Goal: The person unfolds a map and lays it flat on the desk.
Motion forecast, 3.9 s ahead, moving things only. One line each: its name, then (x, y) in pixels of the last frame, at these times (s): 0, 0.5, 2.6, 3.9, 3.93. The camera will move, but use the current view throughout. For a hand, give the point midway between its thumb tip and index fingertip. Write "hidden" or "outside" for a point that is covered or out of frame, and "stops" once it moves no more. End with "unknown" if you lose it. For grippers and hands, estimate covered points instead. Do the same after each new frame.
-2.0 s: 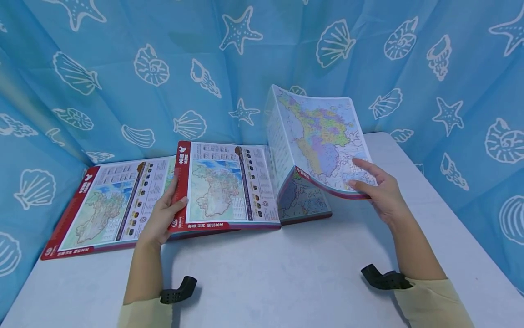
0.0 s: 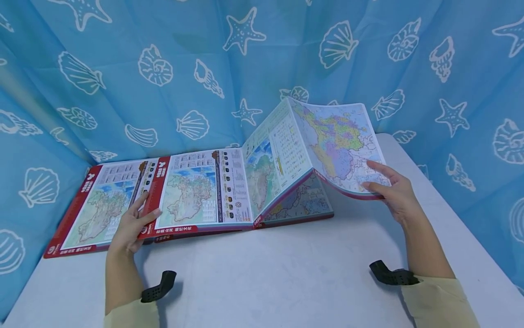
red-edged folding map: (270, 169) (266, 171) (236, 189) stops
left hand: (161, 196) (155, 200) (109, 216) (117, 218) (117, 218)
right hand: (365, 171) (364, 175) (347, 190) stops

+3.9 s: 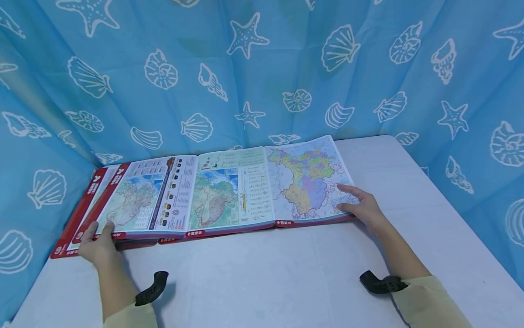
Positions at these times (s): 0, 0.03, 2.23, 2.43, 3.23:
red-edged folding map: (231, 191) (231, 191) (205, 195) stops
left hand: (110, 218) (110, 218) (91, 232) (92, 232) (84, 220)
right hand: (339, 195) (339, 195) (313, 195) (314, 195) (325, 186)

